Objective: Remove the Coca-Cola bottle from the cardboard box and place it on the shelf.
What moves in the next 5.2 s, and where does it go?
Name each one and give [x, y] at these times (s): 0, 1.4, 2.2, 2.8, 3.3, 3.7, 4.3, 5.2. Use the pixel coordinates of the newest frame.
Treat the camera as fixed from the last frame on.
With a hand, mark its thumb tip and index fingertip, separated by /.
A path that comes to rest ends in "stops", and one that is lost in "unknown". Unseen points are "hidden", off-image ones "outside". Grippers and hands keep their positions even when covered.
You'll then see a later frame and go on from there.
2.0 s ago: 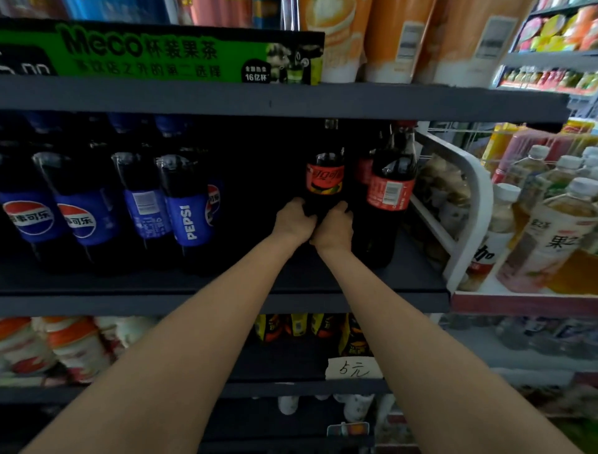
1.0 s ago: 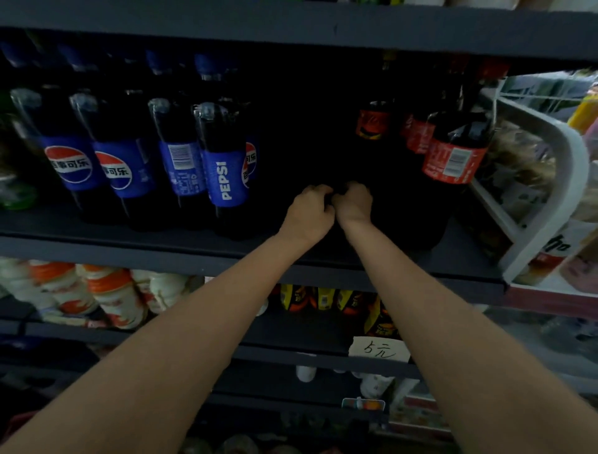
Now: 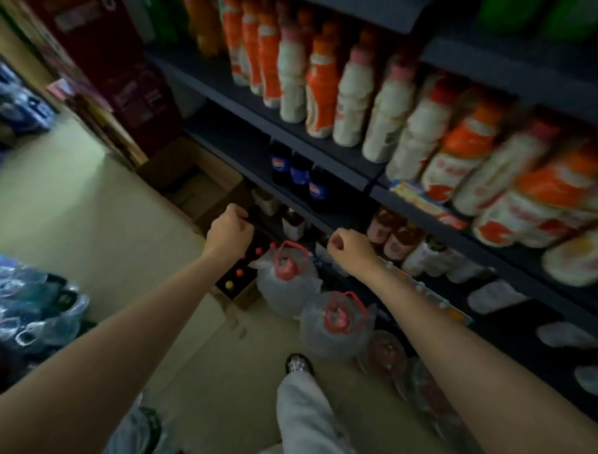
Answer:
red-capped Coca-Cola bottle: hidden [256, 251] [220, 169] hidden hidden hidden hidden hidden
left hand: [247, 221]/[243, 211] [248, 246]/[252, 236] [226, 151]/[223, 141] unknown
right hand: [327, 243]/[330, 247] [254, 257]/[259, 252] [248, 145]/[265, 140] unknown

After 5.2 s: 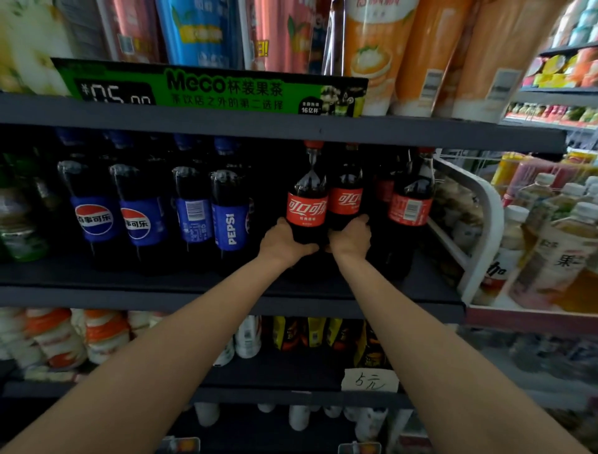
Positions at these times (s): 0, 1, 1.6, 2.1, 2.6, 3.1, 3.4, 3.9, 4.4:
red-capped Coca-Cola bottle: [306, 213] [353, 209] [364, 207] stops
red-capped Coca-Cola bottle: [345, 204] [388, 192] [388, 192] hidden hidden hidden hidden hidden hidden
left hand: [319, 245]/[292, 220] [359, 243]/[337, 218] [272, 265]/[279, 249] outside outside outside outside outside outside
right hand: [328, 229]/[356, 217] [353, 252]/[362, 244] [281, 254]/[288, 254] outside outside outside outside outside outside

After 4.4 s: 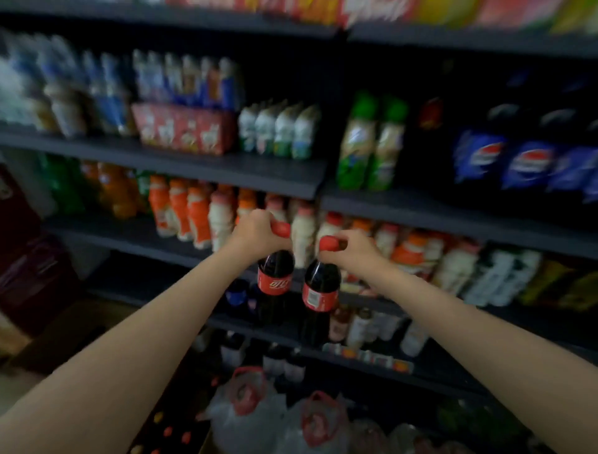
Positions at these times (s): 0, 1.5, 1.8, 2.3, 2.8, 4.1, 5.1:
red-capped Coca-Cola bottle: [274, 281] outside outside outside outside outside outside
red-capped Coca-Cola bottle: [320, 297] outside outside outside outside outside hidden
left hand: [292, 243]/[281, 236] outside outside outside outside outside outside
right hand: [316, 259]/[329, 259] outside outside outside outside outside outside

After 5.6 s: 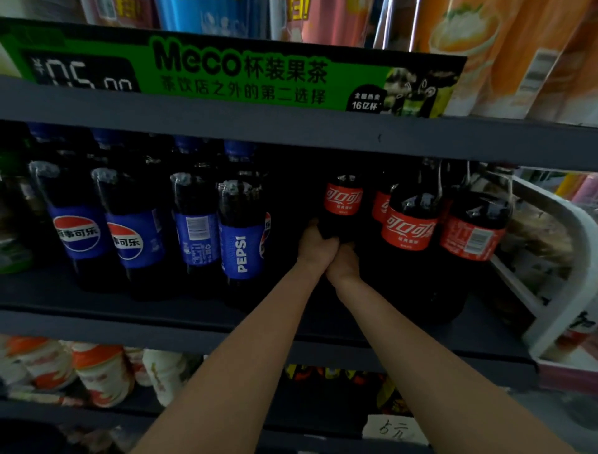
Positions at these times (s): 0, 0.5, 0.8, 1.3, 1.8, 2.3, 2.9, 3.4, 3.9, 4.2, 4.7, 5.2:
red-capped Coca-Cola bottle: hidden hidden hidden hidden outside outside outside outside outside [239, 341] [282, 303] [291, 284]
red-capped Coca-Cola bottle: hidden hidden hidden hidden outside outside outside outside [60, 434] [347, 341] [349, 266] [354, 233]
left hand: [337, 237]/[326, 217] [300, 288]/[307, 273] outside/[19, 405] outside outside outside outside outside [22, 290]/outside [283, 247]/[260, 232] [324, 208]/[317, 172] [326, 186]/[313, 158]
right hand: [328, 243]/[340, 245] [320, 275]/[317, 267] [34, 384]/[57, 346] outside outside outside outside outside [125, 248]/[144, 300] [372, 201]/[405, 239] [335, 178]/[370, 180] [339, 216]/[377, 193]

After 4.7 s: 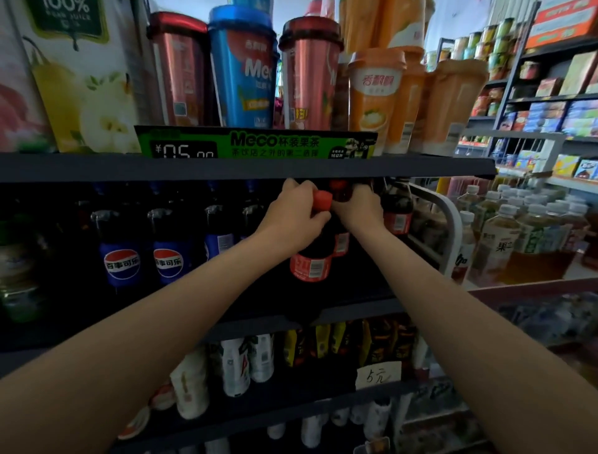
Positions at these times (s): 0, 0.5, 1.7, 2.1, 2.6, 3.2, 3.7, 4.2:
red-capped Coca-Cola bottle: [311, 265] [314, 253] [309, 232] [292, 228] [291, 221] [288, 230] stops
red-capped Coca-Cola bottle: [338, 242] [331, 227] stops
left hand: [329, 207]/[317, 190] [326, 196]/[312, 184] [308, 224]/[291, 192] [304, 255]/[288, 239] [300, 252]/[284, 233] [188, 317]/[190, 291] outside outside
right hand: [321, 194]/[337, 193] [319, 219]/[338, 202] [294, 263]/[309, 251] [301, 265]/[299, 259] [304, 268]/[297, 271] [231, 269]/[214, 281] outside outside

